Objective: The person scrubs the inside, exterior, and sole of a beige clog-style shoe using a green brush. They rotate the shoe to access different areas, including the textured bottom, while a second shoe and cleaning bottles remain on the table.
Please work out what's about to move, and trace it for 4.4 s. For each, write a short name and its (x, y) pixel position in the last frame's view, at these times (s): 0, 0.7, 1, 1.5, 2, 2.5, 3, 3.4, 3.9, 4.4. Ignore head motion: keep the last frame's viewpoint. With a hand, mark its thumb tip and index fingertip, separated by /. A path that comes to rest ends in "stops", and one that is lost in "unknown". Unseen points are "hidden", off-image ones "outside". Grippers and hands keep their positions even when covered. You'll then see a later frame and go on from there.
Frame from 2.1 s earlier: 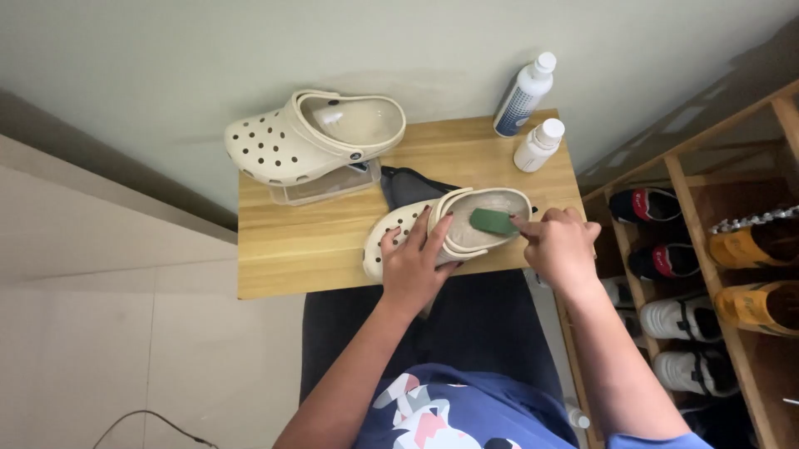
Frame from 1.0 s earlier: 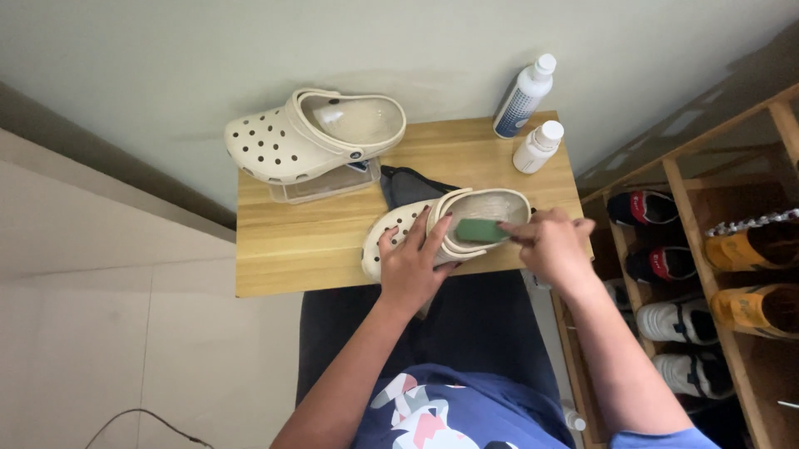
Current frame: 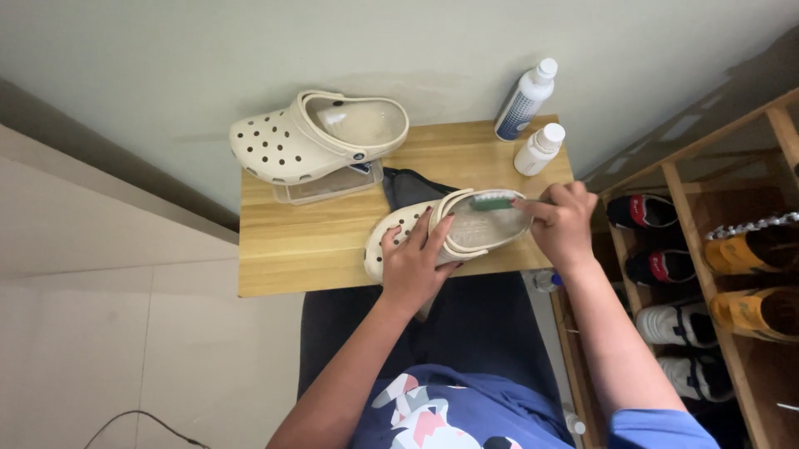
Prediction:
green scrub brush: (508, 203) (497, 207) (526, 203) (507, 225) (506, 202) (527, 206) (516, 201) (472, 213) (518, 200) (512, 202)
right hand: (540, 212)/(523, 217) (525, 219)/(513, 213) (557, 217)/(541, 202) (530, 233)/(517, 227) (531, 212)/(520, 207) (558, 222)/(546, 211) (543, 211)/(532, 201) (488, 225)/(474, 221) (547, 211)/(533, 200) (538, 213)/(525, 207)

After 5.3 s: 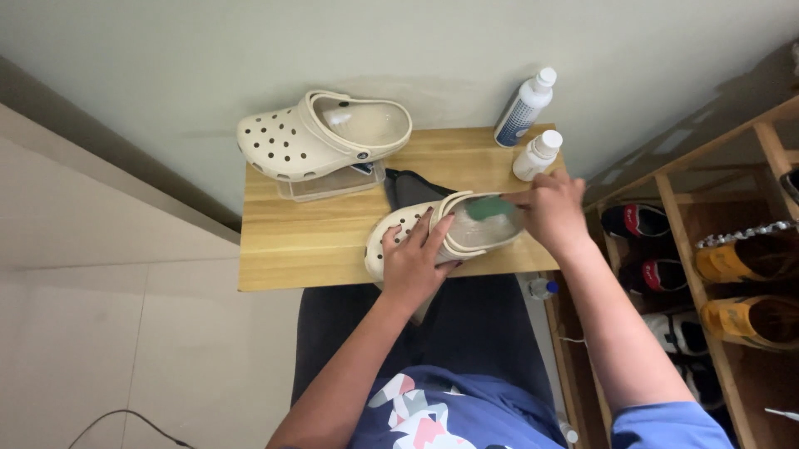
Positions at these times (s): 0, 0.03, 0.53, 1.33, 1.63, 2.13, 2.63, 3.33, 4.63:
green scrub brush: (501, 205) (492, 205) (522, 219) (527, 204) (518, 206) (495, 223) (524, 221) (521, 216) (474, 208)
right hand: (525, 212)/(510, 203) (519, 212)/(504, 204) (546, 228)/(532, 215) (555, 215)/(541, 206) (542, 216)/(528, 206) (523, 231)/(509, 224) (550, 232)/(549, 218) (549, 236)/(540, 225) (503, 214)/(486, 212)

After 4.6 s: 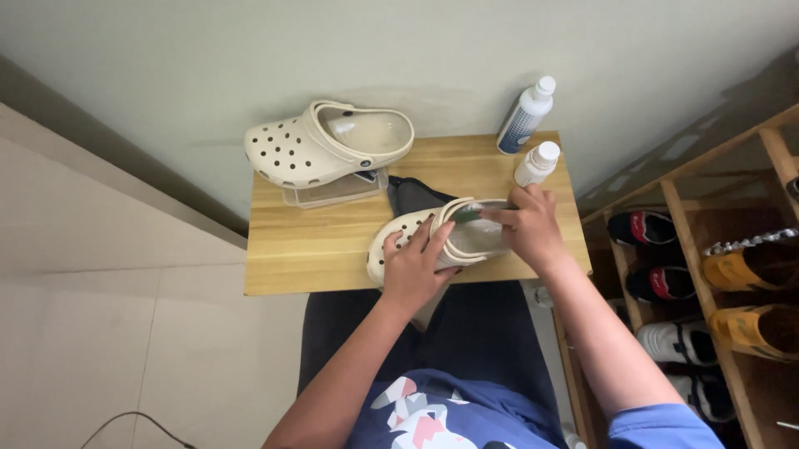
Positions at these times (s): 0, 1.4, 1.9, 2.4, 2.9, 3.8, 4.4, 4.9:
green scrub brush: (476, 215) (505, 224) (518, 222) (510, 214) (474, 221) (516, 209) (482, 210) (518, 203)
right hand: (505, 221)/(488, 219) (531, 231)/(515, 221) (541, 229)/(530, 220) (536, 227)/(522, 216) (497, 236)/(482, 228) (552, 218)/(532, 214) (511, 213)/(498, 215) (552, 199)/(534, 200)

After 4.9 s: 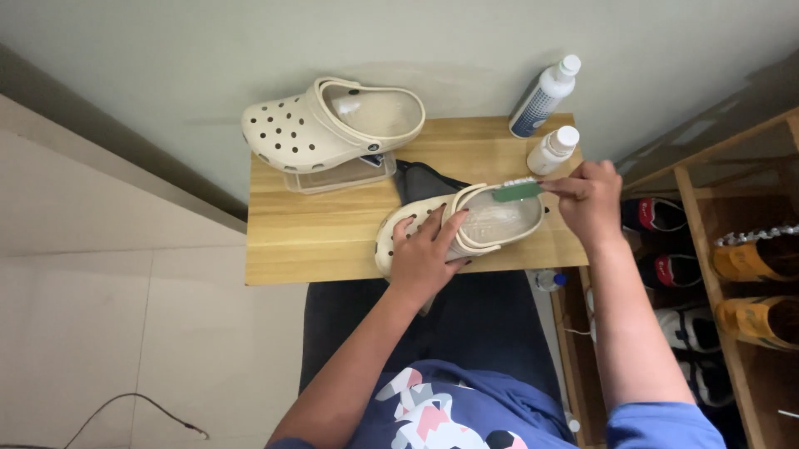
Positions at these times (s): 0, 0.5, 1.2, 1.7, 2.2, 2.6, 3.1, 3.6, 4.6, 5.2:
green scrub brush: (529, 190) (488, 222) (506, 220) (492, 203) (486, 201) (520, 198) (529, 207) (509, 228) (526, 228) (516, 239)
right hand: (565, 186)/(547, 187) (515, 232)/(493, 217) (531, 232)/(514, 217) (518, 213)/(501, 207) (514, 201)/(493, 202) (548, 200)/(538, 198) (554, 213)/(546, 209) (534, 237)/(519, 221) (532, 256)/(531, 234) (521, 270)/(517, 246)

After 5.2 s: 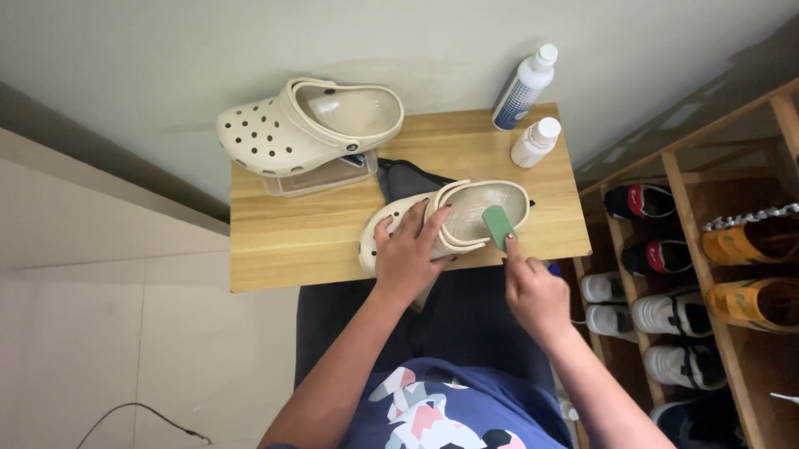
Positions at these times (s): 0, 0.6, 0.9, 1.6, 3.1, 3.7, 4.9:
green scrub brush: (503, 233) (525, 224) (532, 220) (435, 266) (490, 200) (460, 222) (499, 214)
left hand: (453, 257)/(448, 208) (455, 255)/(450, 206) (452, 258)/(449, 206) (392, 255)/(369, 233) (408, 266)/(368, 220) (408, 264)/(368, 219) (413, 260)/(372, 225)
right hand: (510, 265)/(504, 240) (532, 254)/(529, 228) (539, 247)/(536, 223) (459, 293)/(440, 281) (497, 229)/(489, 200) (482, 241)/(464, 220) (510, 247)/(494, 227)

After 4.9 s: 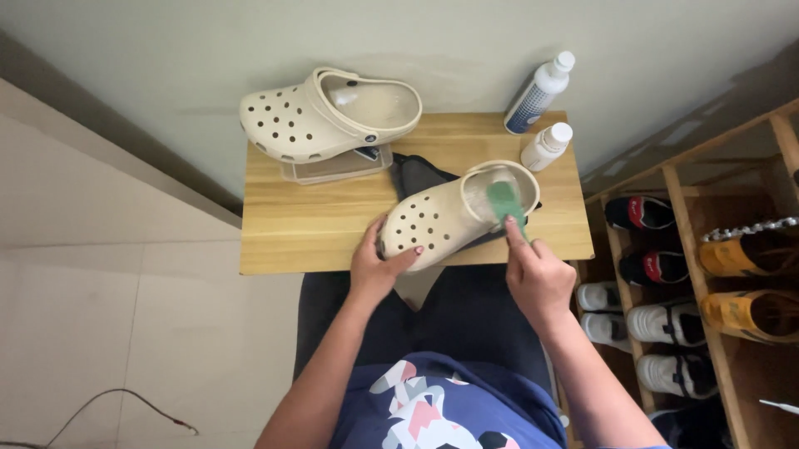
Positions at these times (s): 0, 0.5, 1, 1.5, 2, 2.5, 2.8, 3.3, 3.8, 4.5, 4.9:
beige clog shoe: (456, 216) (469, 215) (455, 206) (470, 212) (470, 209) (466, 208) (462, 205) (463, 217) (459, 206) stops
green scrub brush: (509, 211) (492, 224) (496, 213) (475, 226) (473, 230) (474, 238) (492, 230) (487, 238) (473, 239) (480, 225) (465, 227)
left hand: (424, 250)/(384, 216) (443, 249)/(397, 204) (426, 253)/(371, 217) (458, 283)/(411, 222) (463, 281)/(412, 217) (460, 278)/(408, 213) (457, 269)/(398, 204) (439, 262)/(397, 220) (418, 243)/(406, 223) (418, 235)/(408, 222) (417, 234)/(409, 225)
right hand: (519, 244)/(505, 223) (504, 257)/(495, 233) (503, 244)/(495, 219) (486, 263)/(479, 233) (487, 263)/(480, 239) (489, 269)/(484, 268) (504, 257)/(494, 234) (499, 265)/(494, 251) (491, 270)/(482, 265) (491, 258)/(480, 247) (481, 261)/(475, 253)

